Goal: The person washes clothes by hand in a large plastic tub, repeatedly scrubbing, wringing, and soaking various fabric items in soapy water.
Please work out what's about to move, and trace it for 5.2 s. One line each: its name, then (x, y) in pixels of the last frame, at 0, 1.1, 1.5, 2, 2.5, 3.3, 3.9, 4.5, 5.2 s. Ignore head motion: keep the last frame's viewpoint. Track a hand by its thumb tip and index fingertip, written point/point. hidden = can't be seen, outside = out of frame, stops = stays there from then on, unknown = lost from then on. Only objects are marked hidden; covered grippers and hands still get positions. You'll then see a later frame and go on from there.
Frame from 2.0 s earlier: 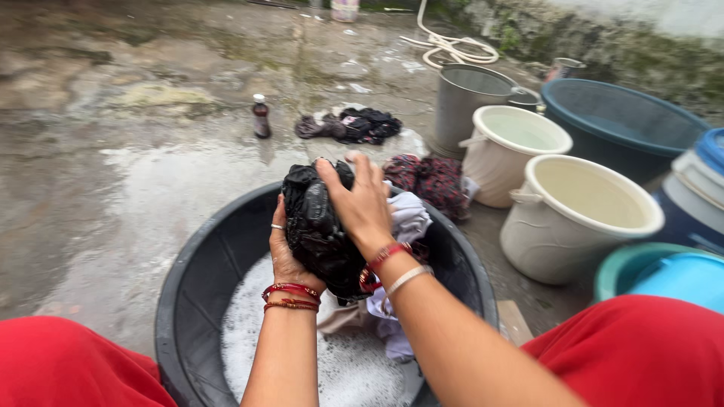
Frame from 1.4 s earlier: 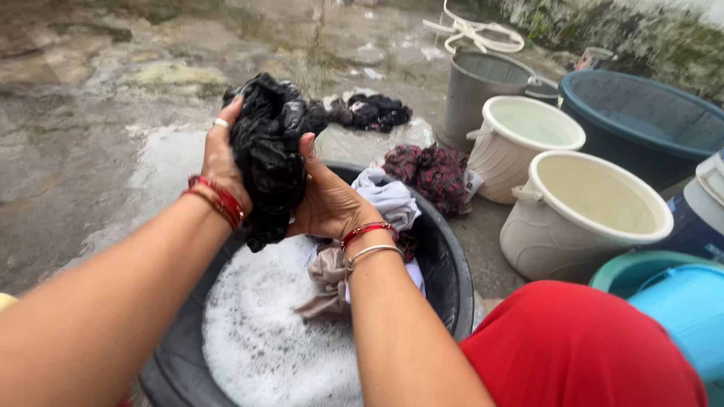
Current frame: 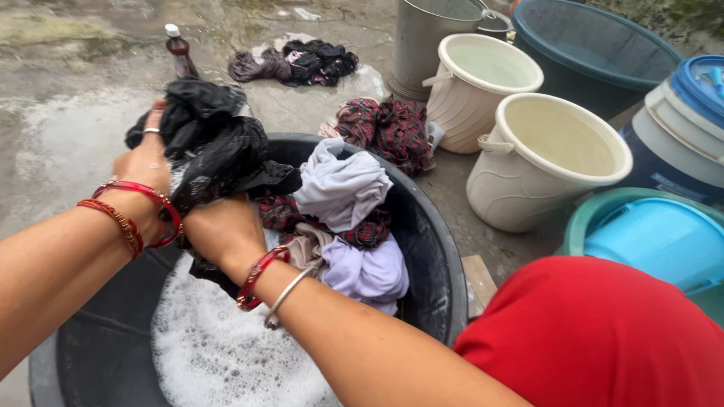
black garment: (213, 153) (194, 111) (169, 130) (114, 193) (189, 213) (183, 223) (170, 234) (189, 234) (199, 245)
left hand: (155, 99)/(164, 166) (137, 56)/(105, 71) (55, 22)/(115, 59) (110, 78)/(135, 113) (199, 150)/(179, 150) (161, 67)/(186, 113) (159, 126)/(168, 148) (165, 108)/(151, 137) (182, 113)/(168, 139)
right hand: (192, 216)/(194, 213) (159, 126)/(134, 129) (205, 117)/(134, 134) (121, 219)/(100, 228) (189, 250)/(200, 233) (192, 159)/(168, 175) (132, 156)/(126, 189) (184, 147)/(199, 152) (230, 160)/(219, 179)

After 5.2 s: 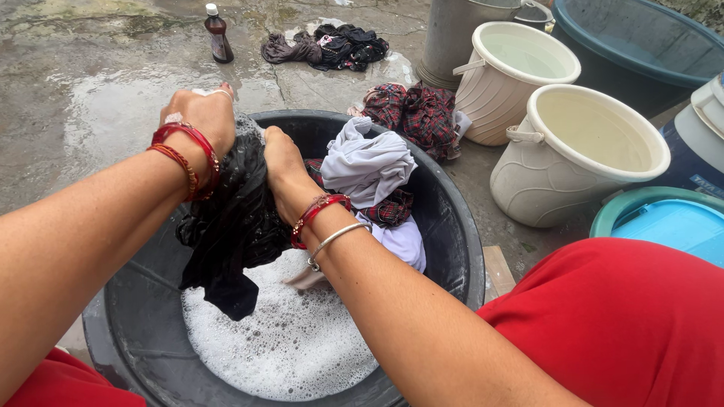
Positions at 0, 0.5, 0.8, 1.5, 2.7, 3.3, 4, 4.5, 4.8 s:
black garment: (235, 215) (175, 208) (210, 147) (260, 110) (250, 115) (240, 132) (234, 109) (214, 97) (200, 89)
left hand: (228, 88)/(213, 113) (208, 50)/(218, 90) (197, 9)/(220, 68) (201, 83)/(242, 83) (189, 130)/(211, 130) (213, 43)/(265, 104) (185, 55)/(233, 58) (155, 69)/(192, 64) (157, 102)/(193, 98)
right hand: (268, 136)/(256, 154) (189, 121)/(161, 143) (268, 77)/(220, 92) (283, 76)/(286, 75) (282, 92)/(274, 95) (249, 68)/(217, 93) (296, 118)/(285, 155) (270, 111)/(253, 123) (272, 111)/(253, 117)

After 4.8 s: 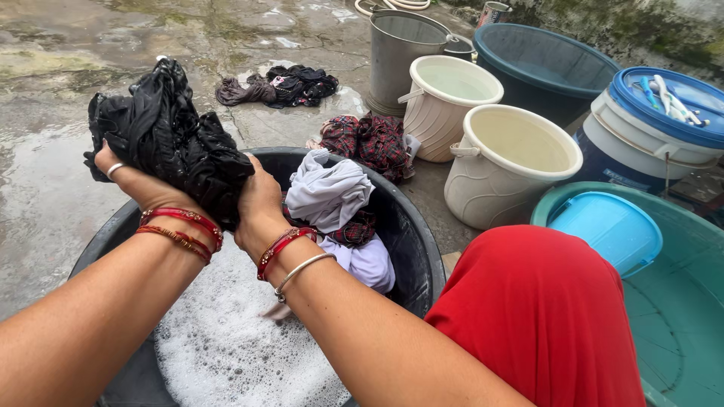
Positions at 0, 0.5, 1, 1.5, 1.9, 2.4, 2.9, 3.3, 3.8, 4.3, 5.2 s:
black garment: (172, 138) (161, 144) (156, 141) (160, 139) (164, 137) (167, 138) (182, 149) (231, 175) (288, 137) (419, 107) (411, 175)
left hand: (133, 153)/(166, 146) (120, 173)/(159, 166) (116, 182)/(160, 175) (108, 187)/(159, 178) (101, 186)/(158, 178) (88, 153)/(149, 167) (104, 136)/(159, 173) (200, 125)/(187, 159) (210, 38)/(234, 79) (277, 38)/(280, 74) (228, 201)/(223, 208)
right hand: (240, 151)/(223, 158) (236, 168)/(213, 171) (232, 169)/(212, 170) (235, 168)/(213, 168) (239, 164)/(218, 168) (240, 105)/(234, 120) (156, 142)/(209, 117) (232, 154)/(234, 151) (326, 122)/(291, 121) (433, 85)/(423, 97) (227, 225)/(226, 221)

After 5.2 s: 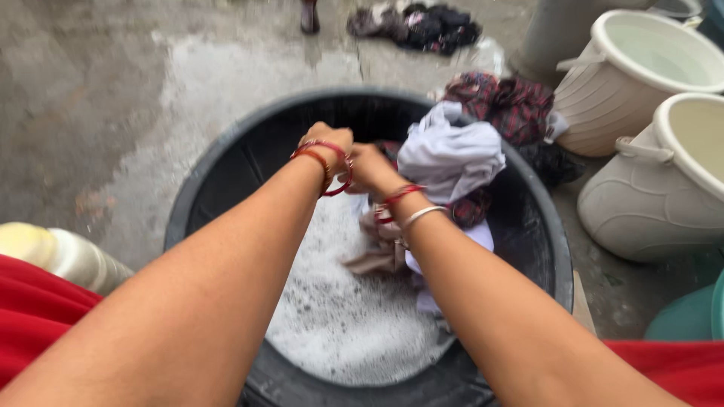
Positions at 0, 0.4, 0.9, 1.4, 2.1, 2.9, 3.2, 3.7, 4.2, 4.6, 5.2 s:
beige garment with plaid trim: (381, 237) (381, 237) (369, 236) (375, 204) (315, 166) (334, 257) (344, 140) (368, 147) (396, 159) (367, 144) (367, 135)
left hand: (340, 140)/(332, 146) (298, 239)/(289, 238) (364, 226)/(372, 210) (357, 204)/(364, 201) (271, 82)/(295, 99) (325, 198)/(320, 203) (328, 72)/(346, 89) (343, 127)/(357, 138) (358, 125)/(361, 142) (297, 131)/(322, 119) (294, 108)/(324, 107)
right hand: (334, 165)/(333, 161) (347, 292)/(345, 285) (334, 148)/(330, 152) (379, 202)/(377, 185) (338, 128)/(335, 140) (349, 231)/(340, 214) (380, 132)/(336, 152) (351, 113)/(353, 123) (340, 104)/(342, 117) (347, 107)/(342, 111) (323, 133)/(343, 104)

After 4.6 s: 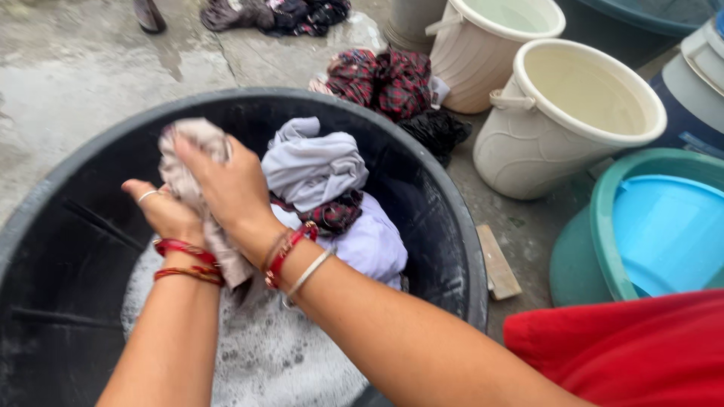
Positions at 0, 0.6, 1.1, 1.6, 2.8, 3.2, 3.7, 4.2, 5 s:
beige garment with plaid trim: (201, 187) (180, 185) (210, 185) (238, 123) (232, 157) (181, 162) (167, 186) (221, 177) (283, 177)
left hand: (140, 171)/(176, 146) (121, 144)/(163, 134) (183, 152)/(201, 147) (158, 167)/(203, 135) (198, 155)/(207, 157) (151, 128)/(185, 106) (160, 139)/(199, 130) (183, 188)/(220, 186) (242, 194)/(252, 178)
right hand: (173, 138)/(176, 140) (138, 184)/(163, 135) (183, 137)/(204, 136) (290, 67)/(290, 55) (244, 92)/(233, 107) (136, 199)/(142, 114) (120, 217)/(122, 158) (191, 126)/(192, 144) (319, 108)/(277, 108)

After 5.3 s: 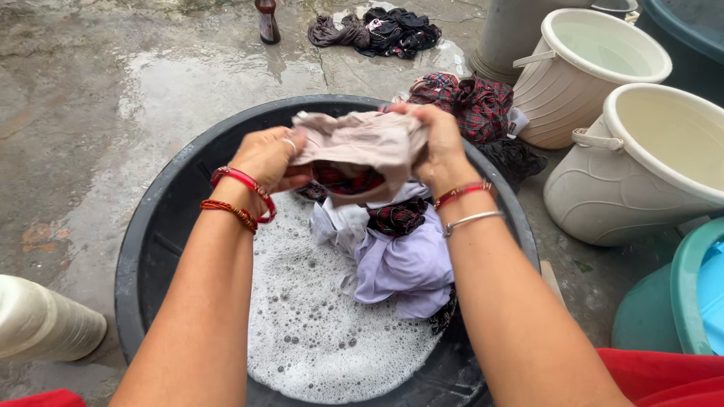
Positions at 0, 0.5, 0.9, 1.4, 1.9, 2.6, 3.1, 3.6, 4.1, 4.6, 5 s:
beige garment with plaid trim: (356, 153) (292, 153) (295, 195) (298, 199) (289, 191) (337, 182) (360, 133) (373, 139) (346, 190) (331, 173) (316, 186)
left hand: (302, 134)/(311, 145) (286, 58)/(297, 63) (203, 81)/(211, 83) (224, 136)/(217, 117) (215, 124)/(210, 118) (359, 121)/(360, 112) (379, 171)/(363, 138) (361, 176)/(354, 156) (303, 138)/(337, 148) (277, 133)/(319, 138) (273, 136)/(297, 152)
right hand: (408, 108)/(388, 104) (274, 146)/(273, 140) (325, 180)/(328, 192) (364, 156)/(352, 167) (372, 133)/(355, 144) (339, 133)/(329, 109) (362, 82)/(355, 68) outside (351, 155)/(353, 153) (358, 118)/(371, 126) (361, 125)/(361, 127)

